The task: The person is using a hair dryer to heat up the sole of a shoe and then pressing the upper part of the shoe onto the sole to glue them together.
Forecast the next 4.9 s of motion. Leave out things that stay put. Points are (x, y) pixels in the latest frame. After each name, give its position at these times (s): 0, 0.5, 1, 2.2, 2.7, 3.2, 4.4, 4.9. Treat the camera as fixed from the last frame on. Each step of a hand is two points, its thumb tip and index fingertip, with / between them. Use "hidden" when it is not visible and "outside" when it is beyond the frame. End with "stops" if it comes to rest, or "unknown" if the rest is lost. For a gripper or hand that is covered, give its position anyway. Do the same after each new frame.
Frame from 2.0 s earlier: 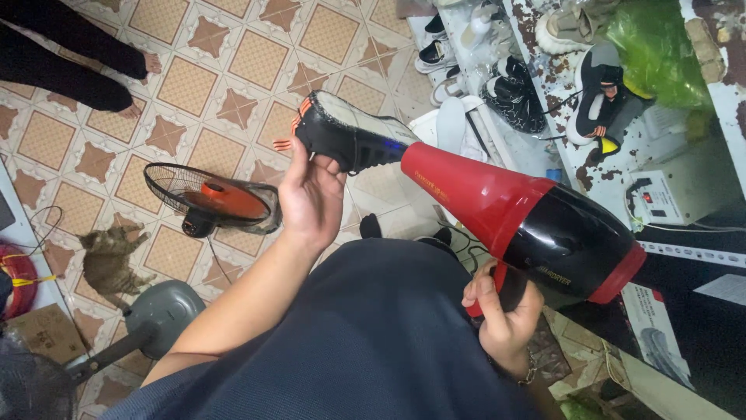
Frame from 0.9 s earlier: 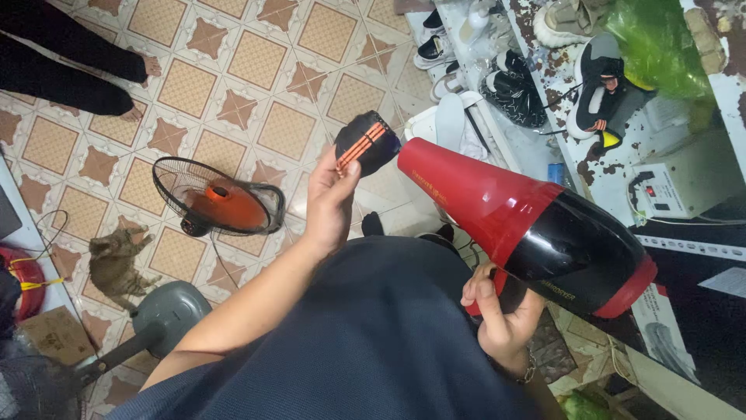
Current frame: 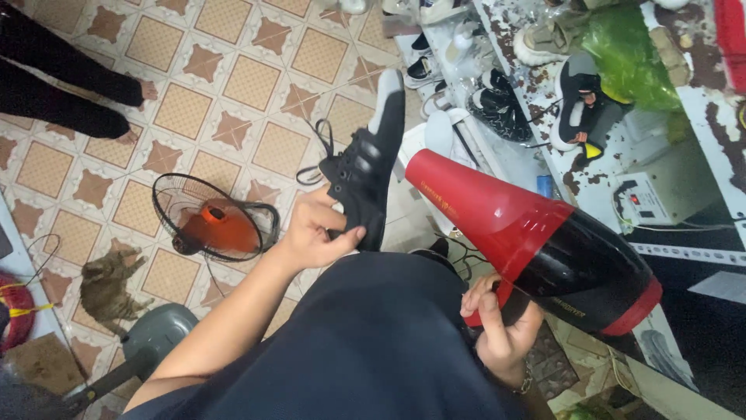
red and black hair dryer: (536, 239) (591, 204) (714, 216) (745, 229) (692, 224) (682, 199) outside outside
black and grey shoe upper with orange stripes: (367, 169) (383, 195) (454, 191) (443, 201) (407, 221) (378, 200) (488, 183) (551, 243)
left hand: (357, 231)/(341, 236) (365, 258)/(346, 257) (426, 261)/(413, 258) (388, 245)/(410, 226) (353, 253)/(376, 235) (338, 257)/(348, 245) (501, 281)/(479, 264) (498, 307)/(501, 283)
right hand: (486, 293)/(484, 288) (552, 283)/(526, 251) (621, 275)/(607, 254) (691, 290)/(650, 284) (667, 287)/(628, 284) (700, 265)/(622, 261) (721, 104)/outside (534, 269)/(563, 219)

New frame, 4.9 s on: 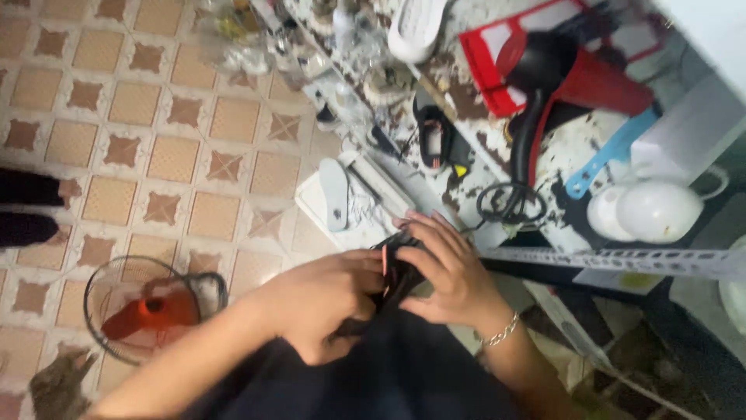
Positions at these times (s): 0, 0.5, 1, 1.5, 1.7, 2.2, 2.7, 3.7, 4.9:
black and grey shoe upper with orange stripes: (394, 271) (435, 248) (433, 245) (459, 282) (466, 287) (490, 296) (509, 297) (437, 297) (428, 329)
white shoe sole: (417, 26) (417, 26) (417, 26) (417, 26) (417, 26) (417, 26) outside (323, 307) (343, 322)
left hand: (344, 346)/(345, 322) (361, 294)/(380, 275) (389, 250)/(395, 201) (440, 299)/(458, 228) (453, 313)/(476, 234) (418, 67)/(353, 36) (325, 16)/outside (315, 281)/(341, 226) (323, 334)/(355, 259)
right hand: (400, 293)/(399, 247) (413, 258)/(445, 259) (407, 273)/(464, 237) (488, 274)/(475, 238) (499, 276)/(474, 245) (539, 298)/(492, 248) (545, 299)/(520, 256) (405, 333)/(436, 326) (387, 354)/(417, 316)

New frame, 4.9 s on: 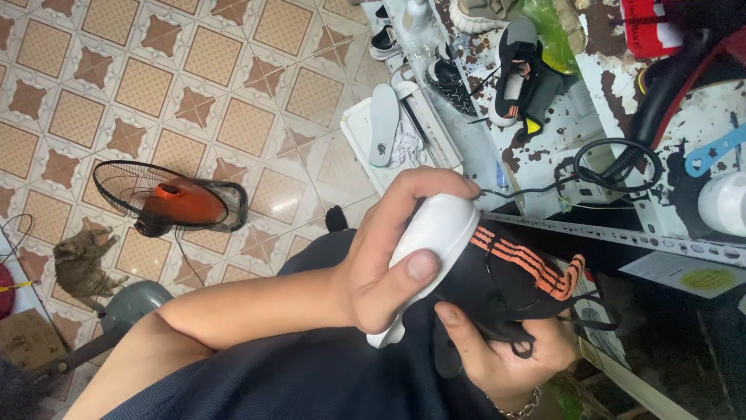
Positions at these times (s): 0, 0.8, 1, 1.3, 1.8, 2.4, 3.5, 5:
black and grey shoe upper with orange stripes: (501, 286) (501, 287) (499, 285) (492, 301) (471, 246) (463, 231) (445, 219) (457, 259)
white shoe sole: (425, 257) (429, 257) (428, 258) (426, 265) (412, 240) (414, 220) (402, 213) (431, 222)
left hand: (428, 260)/(456, 190) (436, 260)/(464, 196) (434, 262)/(461, 201) (426, 279)/(461, 208) (416, 195)/(449, 155) (413, 168)/(448, 135) (409, 181)/(436, 227) (407, 260)/(434, 154)
right hand: (448, 303)/(491, 270) (442, 303)/(481, 268) (441, 302)/(481, 266) (431, 307)/(475, 276) (433, 257)/(464, 252) (447, 235)/(473, 232) (417, 264)/(467, 193) (415, 292)/(484, 211)

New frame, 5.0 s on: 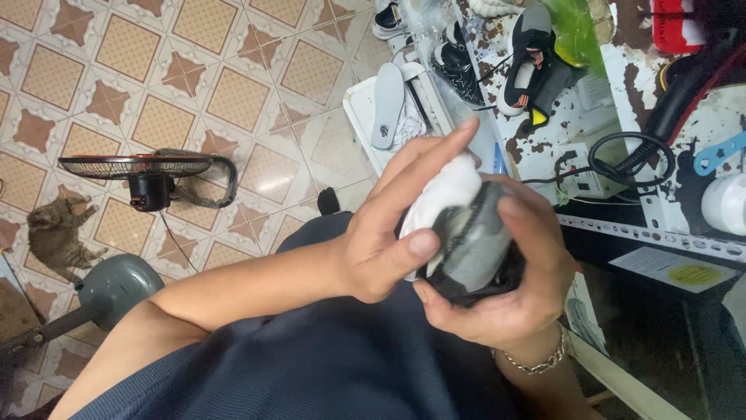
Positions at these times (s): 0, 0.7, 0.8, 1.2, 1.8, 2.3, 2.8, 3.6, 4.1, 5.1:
black and grey shoe upper with orange stripes: (478, 243) (461, 244) (458, 242) (454, 245) (453, 240) (455, 236) (425, 215) (409, 237) (407, 237) (442, 160)
white shoe sole: (441, 204) (440, 202) (438, 202) (441, 205) (438, 204) (434, 203) (377, 157) (408, 129) (409, 130) (478, 166)
left hand: (430, 242)/(457, 129) (430, 236)/(456, 135) (429, 235)/(456, 133) (412, 235)/(456, 132) (417, 236)/(456, 144) (425, 240)/(450, 135) (430, 181)/(433, 117) (436, 178)/(446, 130) (434, 172)/(443, 118) (418, 267)/(413, 223)
right hand: (423, 277)/(513, 193) (411, 272)/(477, 190) (408, 272)/(473, 188) (400, 269)/(471, 193) (399, 272)/(475, 182) (398, 264)/(468, 182) (421, 277)/(492, 172) (432, 317)/(402, 227) (433, 318)/(396, 229) (474, 204)/(473, 161)

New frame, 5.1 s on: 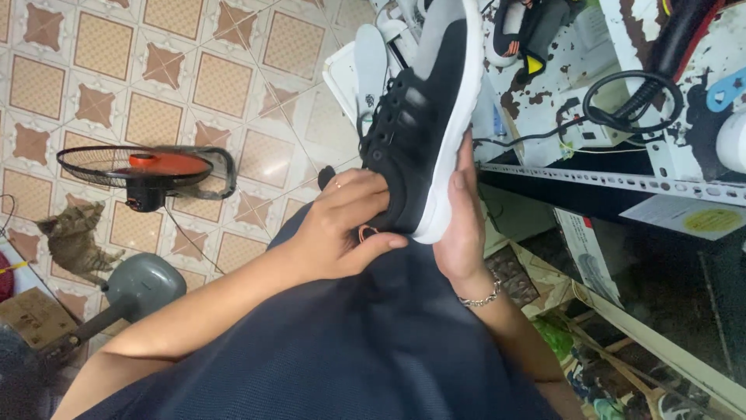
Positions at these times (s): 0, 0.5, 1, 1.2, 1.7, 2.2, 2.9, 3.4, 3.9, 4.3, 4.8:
black and grey shoe upper with orange stripes: (417, 128) (420, 136) (427, 137) (404, 137) (386, 181) (372, 198) (358, 191) (331, 195) (328, 199) (319, 200) (331, 201)
white shoe sole: (457, 131) (460, 142) (468, 149) (444, 141) (423, 189) (404, 210) (393, 172) (379, 194) (379, 197) (368, 196) (378, 199)
left hand: (401, 247)/(392, 201) (408, 231)/(398, 227) (403, 244)/(381, 243) (391, 243)/(382, 232) (346, 285)/(335, 252) (335, 321)/(328, 261) (308, 191)/(326, 172) (339, 203)/(346, 183) (326, 202)/(307, 215) (327, 207)/(315, 214) (331, 203)/(310, 211)
right hand: (457, 173)/(456, 125) (457, 199)/(468, 125) (443, 215)/(480, 146) (440, 199)/(459, 137) (419, 222)/(425, 157) (382, 239)/(398, 182) (401, 191)/(361, 163) (411, 201)/(400, 152) (398, 223)/(389, 160) (373, 223)/(391, 141) (398, 211)/(403, 160)

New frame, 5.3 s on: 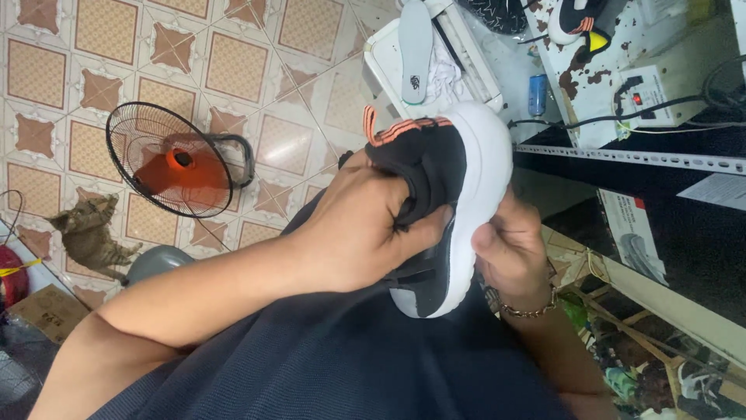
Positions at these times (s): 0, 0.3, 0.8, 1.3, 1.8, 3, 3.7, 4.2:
black and grey shoe upper with orange stripes: (425, 204) (433, 209) (445, 222) (441, 223) (454, 229) (440, 226) (415, 199) (420, 203)
white shoe sole: (478, 204) (491, 206) (507, 225) (500, 231) (509, 235) (489, 235) (461, 197) (470, 202)
left hand: (443, 222)/(417, 223) (452, 232)/(422, 234) (472, 222)/(476, 218) (474, 228)/(486, 214) (480, 242)/(478, 220) (467, 201)/(476, 198) (437, 235)/(452, 190) (441, 264)/(451, 200)
right hand: (480, 230)/(466, 179) (509, 221)/(490, 182) (541, 242)/(534, 141) (514, 256)/(520, 147) (506, 251)/(529, 159) (518, 216)/(498, 128) (482, 202)/(474, 137) (468, 247)/(462, 159)

